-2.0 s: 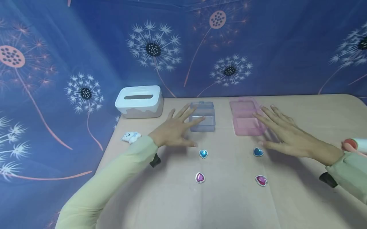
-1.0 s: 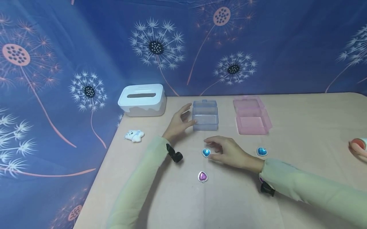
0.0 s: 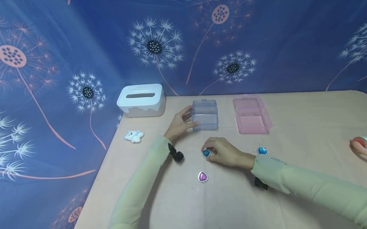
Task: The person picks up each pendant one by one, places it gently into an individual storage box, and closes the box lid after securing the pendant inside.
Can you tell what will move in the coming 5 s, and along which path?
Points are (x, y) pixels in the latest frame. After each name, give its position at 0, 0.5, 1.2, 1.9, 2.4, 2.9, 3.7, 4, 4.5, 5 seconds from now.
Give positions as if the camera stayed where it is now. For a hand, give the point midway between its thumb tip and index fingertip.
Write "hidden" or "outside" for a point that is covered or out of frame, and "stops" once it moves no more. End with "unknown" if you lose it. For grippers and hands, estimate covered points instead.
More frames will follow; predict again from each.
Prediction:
blue heart pendant: (206, 153) (206, 154) (211, 144) (205, 117) (204, 113) (200, 117) (199, 121) (200, 121) stops
right hand: (208, 156) (208, 158) (211, 148) (207, 118) (205, 115) (202, 120) (203, 123) (204, 124) (204, 121) (209, 121)

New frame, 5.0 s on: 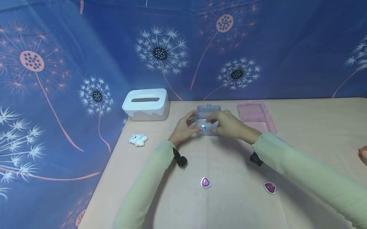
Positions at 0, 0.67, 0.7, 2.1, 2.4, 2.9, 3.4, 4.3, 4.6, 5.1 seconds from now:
magenta heart pendant: (205, 183) (205, 183) (205, 183) (205, 181) (204, 176) (207, 142) (210, 118) (211, 122) stops
right hand: (213, 126) (208, 171) (208, 173) (207, 185) (207, 180) (210, 145) (213, 122) (214, 125) stops

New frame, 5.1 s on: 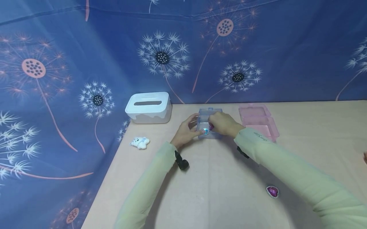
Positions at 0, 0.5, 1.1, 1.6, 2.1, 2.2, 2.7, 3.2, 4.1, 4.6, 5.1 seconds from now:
blue heart pendant: (270, 160) (270, 160) (270, 160) (270, 160) (270, 160) (270, 160) (270, 160) (272, 161) (272, 161) (276, 156) (277, 142)
left hand: (205, 123) (205, 123) (206, 123) (205, 123) (206, 117) (207, 113) (256, 115) (261, 126) (258, 127) stops
right hand: (215, 130) (216, 131) (216, 125) (235, 123) (266, 141) (271, 145) (280, 155) (276, 163) (275, 163) (279, 159) (283, 144)

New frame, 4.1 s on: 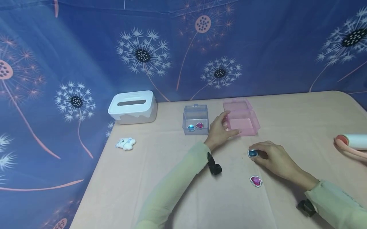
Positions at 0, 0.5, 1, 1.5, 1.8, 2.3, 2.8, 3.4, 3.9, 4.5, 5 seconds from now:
blue heart pendant: (253, 153) (256, 148) (256, 134) (251, 126) (248, 122) (240, 120) (235, 120) (232, 122) (232, 124) stops
right hand: (256, 155) (259, 151) (262, 137) (256, 128) (252, 124) (244, 122) (240, 120) (237, 124) (237, 126) (236, 125) (246, 119)

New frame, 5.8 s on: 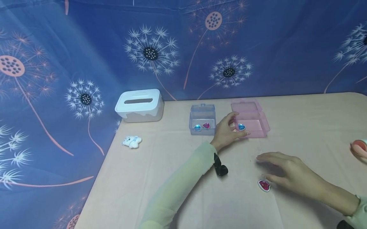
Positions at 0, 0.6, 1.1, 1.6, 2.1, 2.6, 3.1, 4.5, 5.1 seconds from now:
magenta heart pendant: (264, 185) (264, 185) (264, 185) (261, 172) (261, 137) (255, 115) (252, 122) (252, 127) (252, 128)
right hand: (266, 169) (266, 190) (266, 190) (264, 175) (265, 139) (258, 117) (254, 127) (254, 126) (270, 98)

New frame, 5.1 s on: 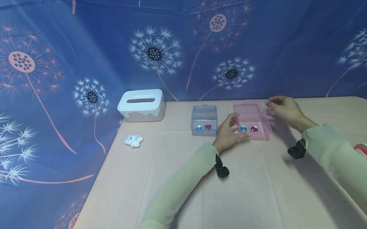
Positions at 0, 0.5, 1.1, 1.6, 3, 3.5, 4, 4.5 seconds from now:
right hand: (272, 101) (267, 104) (271, 101) (270, 94) (271, 110) (269, 121) (265, 125) (265, 125)

